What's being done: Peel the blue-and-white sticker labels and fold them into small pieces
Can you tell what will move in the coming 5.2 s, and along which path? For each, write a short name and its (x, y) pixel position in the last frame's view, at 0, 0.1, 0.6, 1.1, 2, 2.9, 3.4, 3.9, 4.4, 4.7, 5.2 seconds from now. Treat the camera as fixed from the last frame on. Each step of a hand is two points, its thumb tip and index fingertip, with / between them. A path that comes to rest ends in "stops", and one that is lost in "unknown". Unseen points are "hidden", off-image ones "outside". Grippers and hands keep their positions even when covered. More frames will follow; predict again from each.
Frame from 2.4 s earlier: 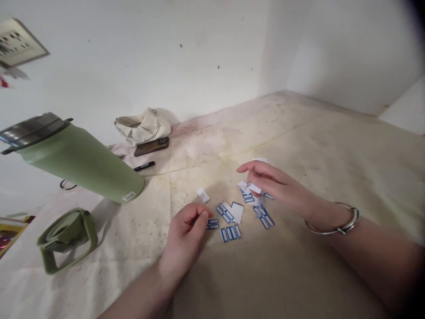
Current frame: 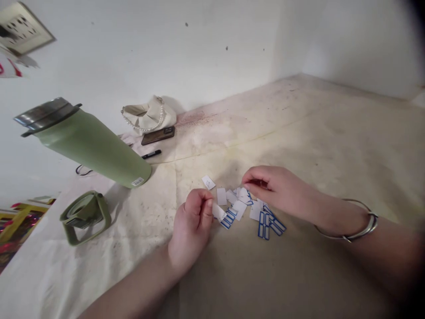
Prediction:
blue-and-white sticker label: (218, 212) (219, 213) (226, 219) (227, 217) (234, 213) (232, 209) (234, 217) (226, 206) (225, 202) (226, 203) (227, 218)
blue-and-white sticker label: (279, 173) (279, 173) (279, 173) (276, 178) (270, 184) (237, 219) (236, 217) hidden hidden hidden hidden
blue-and-white sticker label: (256, 210) (256, 210) (256, 210) (256, 210) (256, 210) (256, 210) (256, 210) (256, 210) (259, 207) (250, 196) (234, 217)
left hand: (210, 202)/(211, 201) (211, 203)/(212, 194) (215, 212)/(210, 192) (217, 218)/(228, 219) (226, 218)/(231, 211) (229, 213)/(232, 207) (235, 224)/(236, 212) (225, 206)/(228, 205) (223, 204)/(226, 203) (224, 205)/(228, 204) (234, 211)/(239, 220)
right hand: (247, 185)/(244, 191) (245, 186)/(243, 191) (231, 222)/(228, 218) (242, 205)/(237, 213) (272, 189)/(264, 179) (242, 219)/(233, 205) (240, 221)/(247, 224) (259, 193)/(258, 188) (258, 211)/(256, 211) (249, 191)/(249, 198) (244, 208)/(232, 215)

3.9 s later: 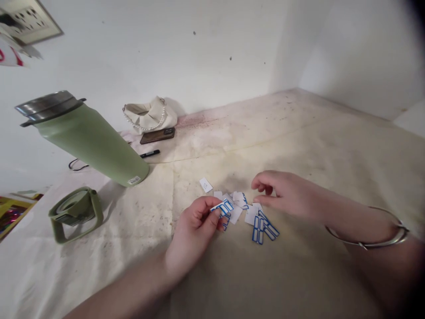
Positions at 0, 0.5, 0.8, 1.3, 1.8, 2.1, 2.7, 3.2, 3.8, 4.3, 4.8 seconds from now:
blue-and-white sticker label: (223, 208) (222, 205) (224, 206) (223, 220) (224, 219) (226, 217) (226, 211) (227, 211) (226, 220) stops
blue-and-white sticker label: (252, 214) (255, 211) (247, 200) (231, 219) (228, 219) hidden hidden hidden hidden hidden hidden
left hand: (222, 209)/(225, 208) (221, 207)/(223, 206) (221, 207)/(224, 207) (231, 214)/(235, 223) (222, 209)/(229, 211) (225, 209)/(228, 207) (229, 213)/(228, 208) (227, 215)/(226, 216) (224, 223)/(225, 220) stops
right hand: (256, 197)/(255, 193) (254, 216)/(252, 216) (246, 195)/(246, 202) (241, 211)/(229, 218) (237, 213)/(228, 221) (238, 212)/(223, 211) (234, 216)/(221, 205) (234, 211)/(237, 220) (242, 198)/(238, 200) (242, 214)/(233, 211) (240, 218)/(229, 212)

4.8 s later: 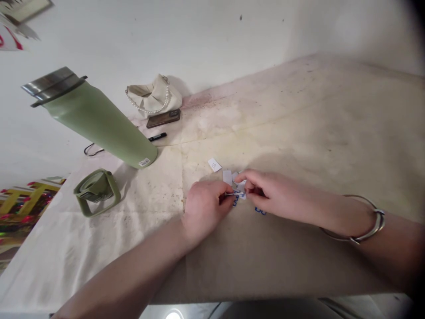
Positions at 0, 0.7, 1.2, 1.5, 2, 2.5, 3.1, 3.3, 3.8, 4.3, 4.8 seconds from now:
blue-and-white sticker label: (232, 194) (235, 186) (228, 177) (225, 176) (215, 169) (218, 171) (224, 176) (229, 178) (232, 182) stops
blue-and-white sticker label: (241, 186) (243, 185) (252, 175) (257, 170) (258, 176) (257, 178) (257, 178) (257, 178) hidden hidden hidden
blue-and-white sticker label: hidden hidden hidden hidden hidden (243, 171) (255, 164) (251, 161) (250, 175) (244, 180) (243, 179)
left hand: (231, 197)/(233, 197) (233, 188)/(231, 189) (224, 178)/(220, 182) (221, 175)/(218, 181) (212, 171)/(209, 178) (214, 172)/(211, 179) (220, 176)/(217, 181) (224, 180)/(221, 184) (229, 182)/(225, 187) (235, 186)/(232, 190) (236, 187)/(233, 188)
right hand: (248, 194)/(237, 188) (248, 190)/(253, 195) (257, 173)/(267, 183) (262, 169)/(270, 176) (250, 180)/(246, 175) (247, 173)/(238, 161) (253, 158)/(250, 164) (255, 159)/(251, 159) (246, 180)/(243, 172) (240, 183)/(238, 182) (241, 182)/(239, 183)

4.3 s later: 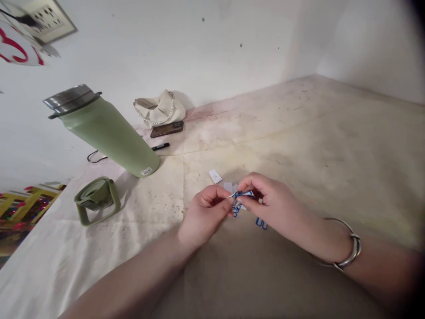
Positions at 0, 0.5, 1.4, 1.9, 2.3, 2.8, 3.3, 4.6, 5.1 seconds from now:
blue-and-white sticker label: (235, 195) (236, 194) (225, 182) (225, 183) (227, 183) (227, 184) (235, 193) (237, 195) (228, 185)
blue-and-white sticker label: hidden hidden (226, 210) (226, 210) (229, 211) (237, 201) (239, 198) (238, 195) hidden
left hand: (236, 199)/(233, 203) (237, 201)/(235, 201) (220, 185)/(217, 190) (222, 186)/(217, 188) (223, 185)/(219, 189) (223, 187)/(219, 190) (234, 197)/(230, 200) (236, 200)/(233, 203) (226, 190)/(224, 192)
right hand: (241, 196)/(240, 195) (242, 195)/(240, 195) (241, 205)/(237, 195) (233, 215)/(233, 211) (232, 212)/(233, 210) (243, 203)/(240, 208) (243, 199)/(249, 204) (241, 198)/(244, 201) (250, 211)/(248, 210)

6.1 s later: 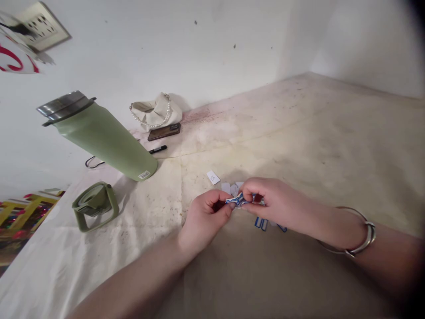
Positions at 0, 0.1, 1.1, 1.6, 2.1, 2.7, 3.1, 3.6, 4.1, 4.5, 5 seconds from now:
blue-and-white sticker label: (234, 199) (235, 202) (231, 203) (231, 202) (230, 193) (227, 189) (236, 202) (234, 218) (244, 233) (242, 230) (233, 212)
blue-and-white sticker label: hidden hidden hidden hidden (241, 202) (241, 201) (245, 178) (240, 221) (248, 234) (246, 231) hidden
left hand: (234, 206)/(235, 206) (235, 207)/(236, 206) (227, 206)/(229, 206) (230, 207)/(232, 205) (224, 200)/(226, 204) (225, 194)/(222, 198) (237, 206)/(231, 209) (242, 224)/(239, 220) (243, 235)/(242, 234) (244, 225)/(242, 226) (231, 213)/(233, 213)
right hand: (245, 203)/(255, 205) (247, 204)/(256, 206) (243, 200)/(240, 192) (239, 204)/(244, 209) (248, 184)/(247, 181) (243, 200)/(246, 198) (255, 178)/(253, 182) (249, 215)/(242, 226) (256, 225)/(249, 237) (254, 221)/(247, 230) (248, 187)/(244, 190)

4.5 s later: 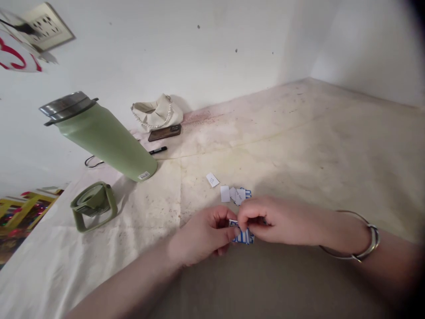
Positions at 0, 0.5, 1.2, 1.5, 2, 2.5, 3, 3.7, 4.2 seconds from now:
blue-and-white sticker label: (240, 233) (231, 216) (218, 201) (213, 193) (220, 187) (223, 188) (225, 189) (243, 200) (244, 203)
blue-and-white sticker label: (240, 197) (240, 197) (238, 196) (238, 198) (245, 189) (255, 178) (253, 183) (244, 192) hidden
left hand: (242, 229)/(240, 230) (230, 216)/(231, 216) (221, 204)/(224, 206) (218, 194)/(220, 196) (226, 182)/(226, 182) (227, 184)/(231, 188) (230, 185)/(235, 188) (254, 198)/(255, 202) (245, 194)/(252, 202)
right hand: (252, 225)/(245, 234) (247, 191)/(243, 193) (244, 202)/(240, 193) (241, 208)/(237, 192) (240, 203)/(240, 196) (255, 167)/(247, 174) (251, 179)/(244, 185) (246, 199)/(249, 204) (244, 195)/(248, 200)

